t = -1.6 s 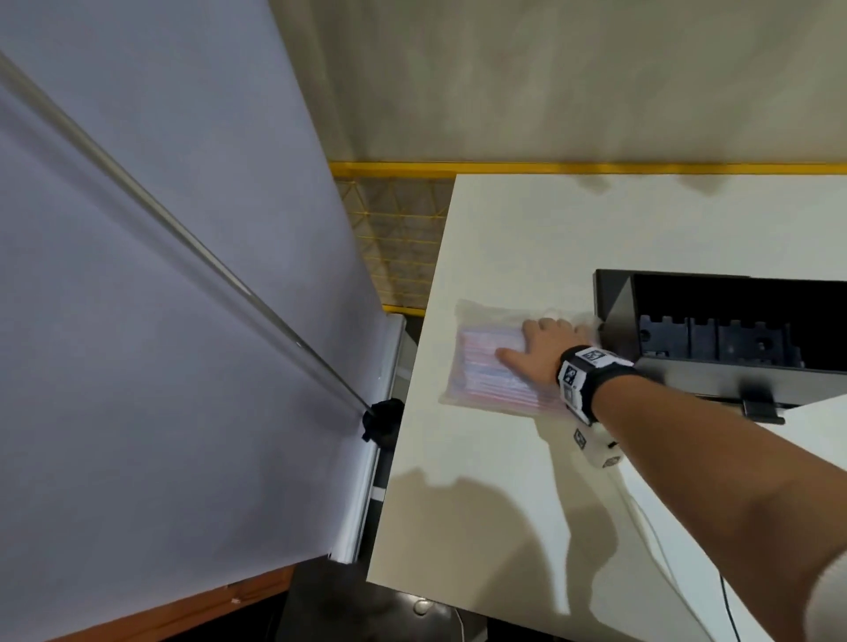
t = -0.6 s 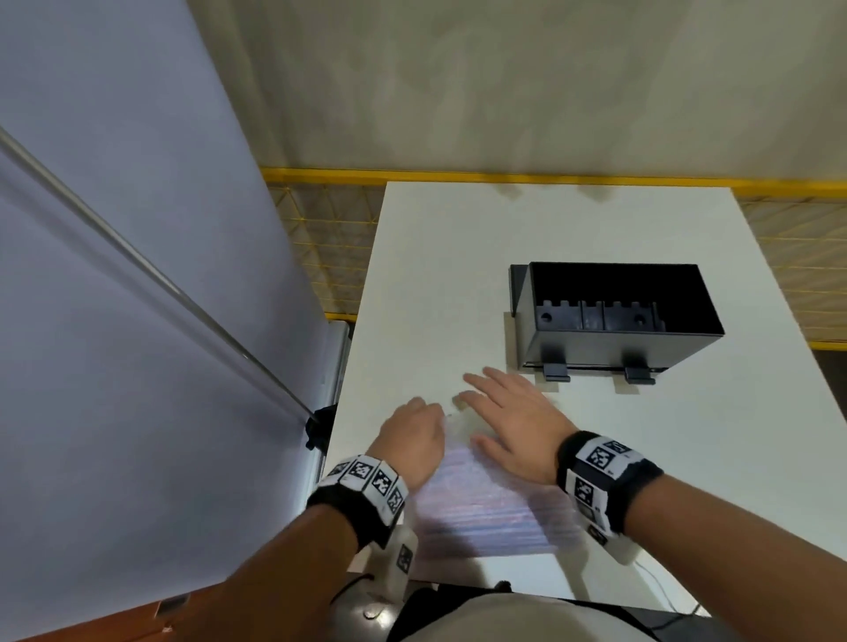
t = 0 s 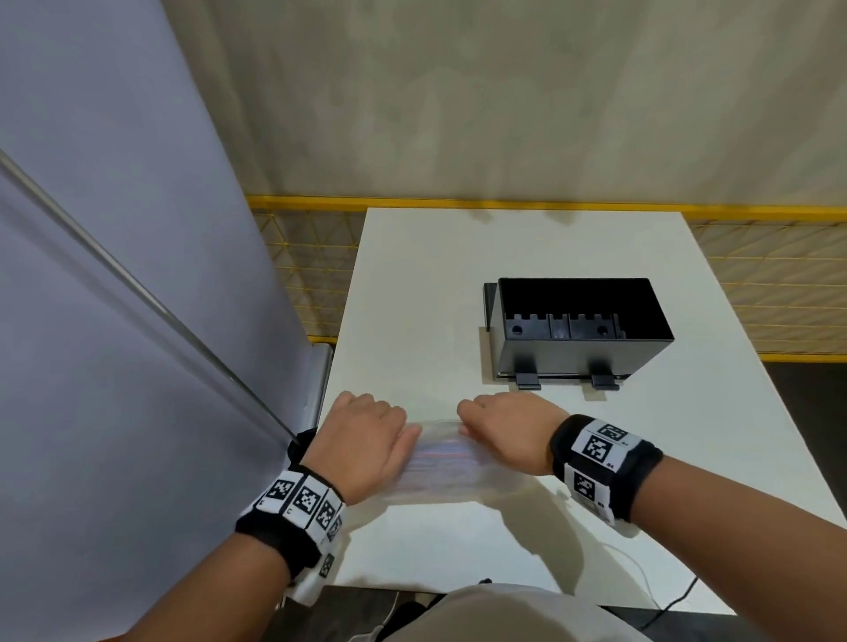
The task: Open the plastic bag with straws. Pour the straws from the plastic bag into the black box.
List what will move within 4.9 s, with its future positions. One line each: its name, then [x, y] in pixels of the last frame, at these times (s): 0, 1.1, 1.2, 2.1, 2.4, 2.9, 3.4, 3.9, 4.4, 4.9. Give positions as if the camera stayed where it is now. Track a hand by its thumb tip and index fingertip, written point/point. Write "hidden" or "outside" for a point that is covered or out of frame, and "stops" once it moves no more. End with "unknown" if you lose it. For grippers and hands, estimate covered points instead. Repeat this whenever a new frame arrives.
clear plastic zip bag: [442, 463] [467, 472] [476, 474] [476, 448] [471, 419] [463, 435] [450, 419] [448, 412] [522, 291] [620, 215]
bunch of striped straws: [442, 466] [467, 479] [476, 483] [476, 449] [473, 432] [465, 452] [454, 415] [454, 421] [541, 298] [626, 220]
left hand: [413, 421]/[389, 440] [437, 437]/[412, 444] [419, 432]/[398, 446] [407, 396]/[427, 396] [447, 366]/[428, 394] [453, 374]/[442, 397] [410, 359]/[404, 380] [443, 412]/[434, 419] [514, 335]/[503, 284] [604, 252]/[578, 238]
right hand: [462, 425]/[476, 423] [527, 439]/[551, 446] [550, 441]/[570, 449] [490, 422]/[506, 425] [471, 388]/[487, 399] [469, 397]/[474, 398] [517, 382]/[519, 379] [504, 396]/[510, 405] [546, 338]/[523, 306] [639, 256]/[640, 203]

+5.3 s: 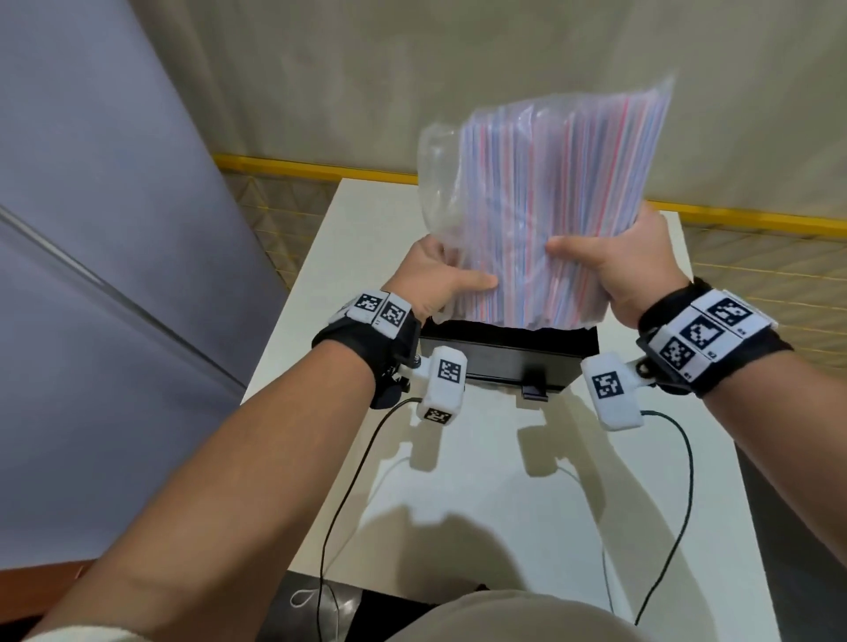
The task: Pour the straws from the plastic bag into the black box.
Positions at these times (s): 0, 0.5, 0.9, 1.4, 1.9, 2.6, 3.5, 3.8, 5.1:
clear plastic zip bag: [540, 212] [514, 228] [515, 237] [508, 244] [490, 252] [478, 253] [509, 260] stops
bunch of striped straws: [549, 214] [516, 232] [516, 242] [505, 249] [489, 258] [478, 263] [502, 271] [505, 270] [494, 283]
left hand: [494, 287]/[479, 257] [477, 296]/[465, 277] [484, 293]/[464, 249] [481, 279]/[469, 248] [492, 282]/[475, 258] [480, 288]/[457, 260] [475, 298]/[458, 271] [470, 284]/[456, 258] [388, 235]/[423, 257]
right hand: [549, 245]/[577, 202] [540, 254]/[571, 208] [553, 263]/[571, 217] [543, 266]/[558, 225] [506, 286]/[543, 239] [529, 285]/[533, 244] [542, 289]/[549, 269] [548, 299]/[558, 273] [552, 292]/[559, 276]

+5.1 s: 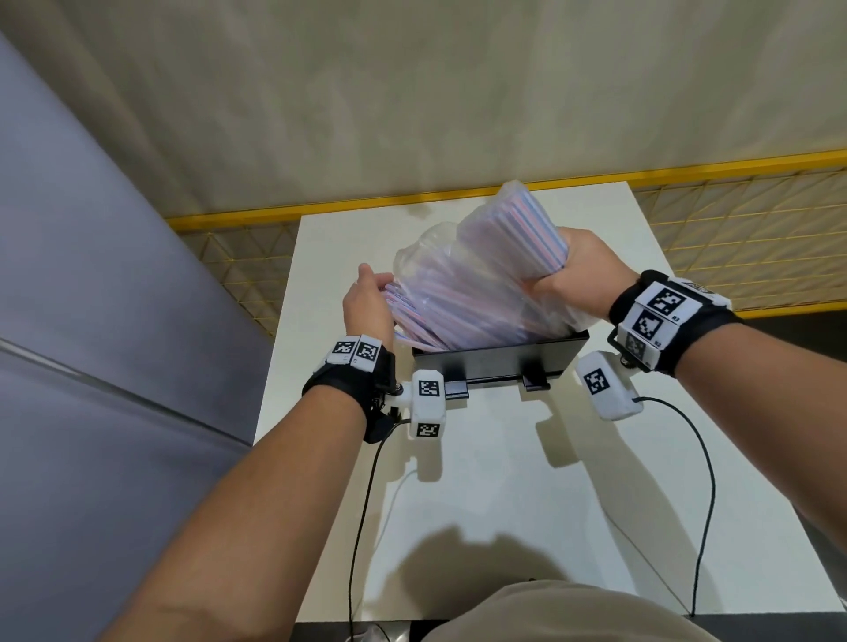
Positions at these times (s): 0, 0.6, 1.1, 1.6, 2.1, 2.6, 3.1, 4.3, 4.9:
bunch of striped straws: [474, 289] [464, 291] [462, 287] [457, 286] [460, 290] [462, 283] [451, 296] [444, 305] [451, 291]
left hand: [362, 265]/[400, 278] [401, 233]/[425, 255] [382, 233]/[401, 263] [396, 241]/[429, 264] [414, 255]/[430, 266] [415, 238]/[421, 253] [442, 252]/[444, 271] [394, 257]/[407, 272] [412, 230]/[418, 243]
right hand: [531, 285]/[534, 269] [511, 298]/[512, 276] [521, 289]/[530, 266] [499, 297]/[506, 266] [517, 286]/[523, 264] [521, 275]/[535, 257] [490, 297]/[503, 240] [507, 282]/[505, 250] [485, 300]/[488, 273]

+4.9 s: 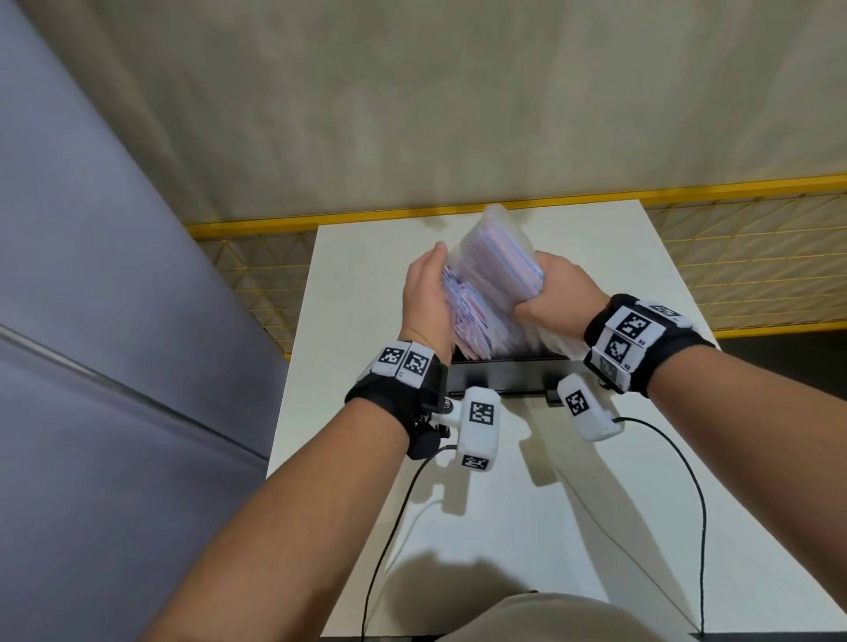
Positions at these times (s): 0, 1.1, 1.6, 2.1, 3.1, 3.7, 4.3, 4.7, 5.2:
clear plastic zip bag: [498, 275] [504, 280] [533, 275] [524, 279] [525, 274] [532, 277] [535, 267] [522, 268] [536, 268]
bunch of striped straws: [483, 302] [468, 320] [473, 323] [485, 320] [514, 297] [519, 302] [519, 291] [510, 291] [517, 291]
left hand: [451, 242]/[451, 254] [408, 257]/[438, 278] [408, 273]/[435, 303] [490, 283]/[466, 229] [505, 284]/[486, 271] [488, 289]/[485, 294] [511, 292]/[491, 254] [488, 283]/[493, 264] [475, 286]/[479, 254]
right hand: [515, 312]/[518, 285] [536, 306]/[533, 286] [559, 302]/[559, 276] [531, 313]/[539, 277] [531, 305]/[546, 253] [538, 303]/[549, 276] [556, 297]/[561, 276] [537, 326]/[540, 274] [551, 305]/[562, 281]

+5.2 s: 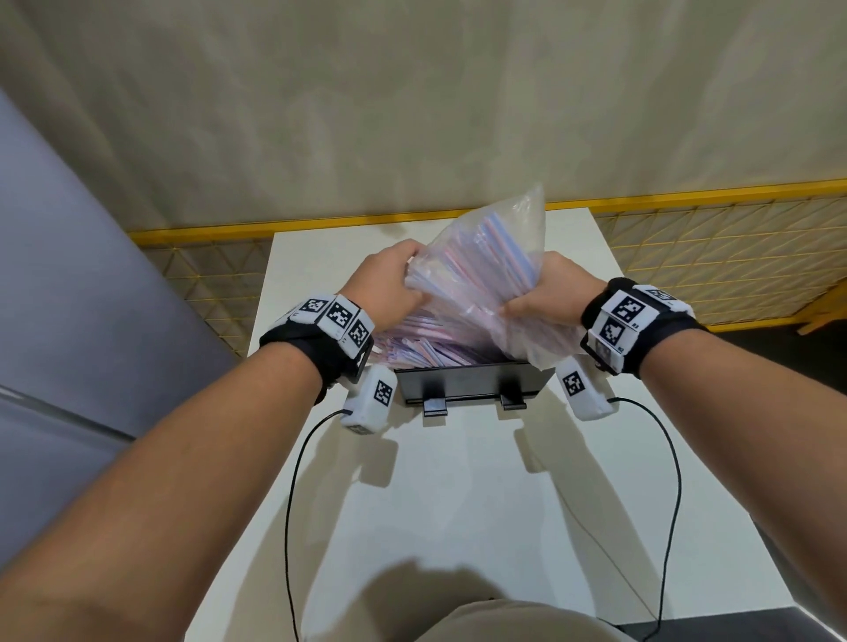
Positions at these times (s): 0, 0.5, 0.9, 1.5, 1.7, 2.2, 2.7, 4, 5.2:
clear plastic zip bag: [483, 275] [476, 272] [474, 279] [474, 280] [473, 279] [479, 274] [473, 268] [470, 264] [464, 265]
bunch of striped straws: [466, 298] [463, 298] [460, 310] [461, 310] [460, 312] [463, 318] [465, 307] stops
left hand: [424, 294]/[429, 262] [430, 302]/[422, 285] [447, 285]/[429, 278] [449, 296]/[443, 264] [446, 286]/[437, 276] [449, 292]/[441, 281] [428, 268]/[437, 263] [401, 279]/[419, 279] [398, 281]/[416, 270]
right hand: [499, 311]/[510, 288] [505, 309]/[506, 286] [499, 311]/[501, 282] [502, 309]/[503, 285] [488, 315]/[502, 281] [503, 307]/[503, 273] [528, 332]/[539, 299] [533, 298]/[531, 282] [526, 309]/[527, 293]

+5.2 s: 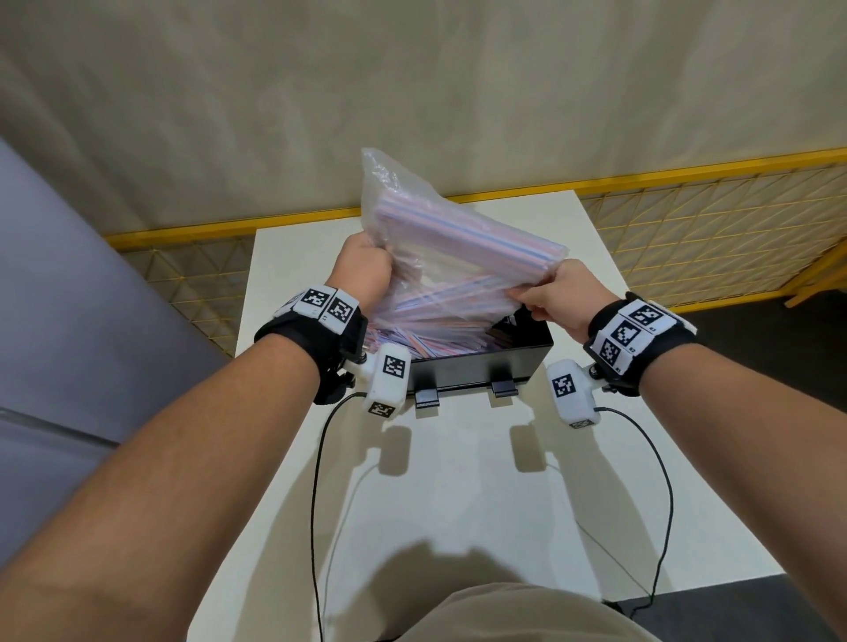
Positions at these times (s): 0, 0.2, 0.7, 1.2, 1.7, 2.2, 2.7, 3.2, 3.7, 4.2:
clear plastic zip bag: [447, 254] [444, 251] [449, 257] [455, 254] [456, 254] [469, 258] [466, 255] [468, 267] stops
bunch of striped straws: [445, 294] [443, 293] [448, 297] [451, 297] [452, 294] [460, 299] stops
left hand: [381, 273]/[399, 261] [379, 272]/[395, 266] [381, 275]/[403, 265] [387, 274]/[411, 262] [393, 273]/[412, 259] [399, 279]/[423, 272] [422, 278]/[416, 235] [439, 223]/[411, 216] [442, 213]/[412, 211] [434, 208]/[415, 206]
right hand: [512, 295]/[513, 280] [510, 289]/[508, 269] [519, 295]/[522, 277] [517, 302]/[514, 275] [521, 300]/[515, 258] [523, 254]/[528, 238] [537, 283]/[528, 243] [525, 278]/[526, 250] [526, 272]/[530, 242] [517, 277]/[515, 242]

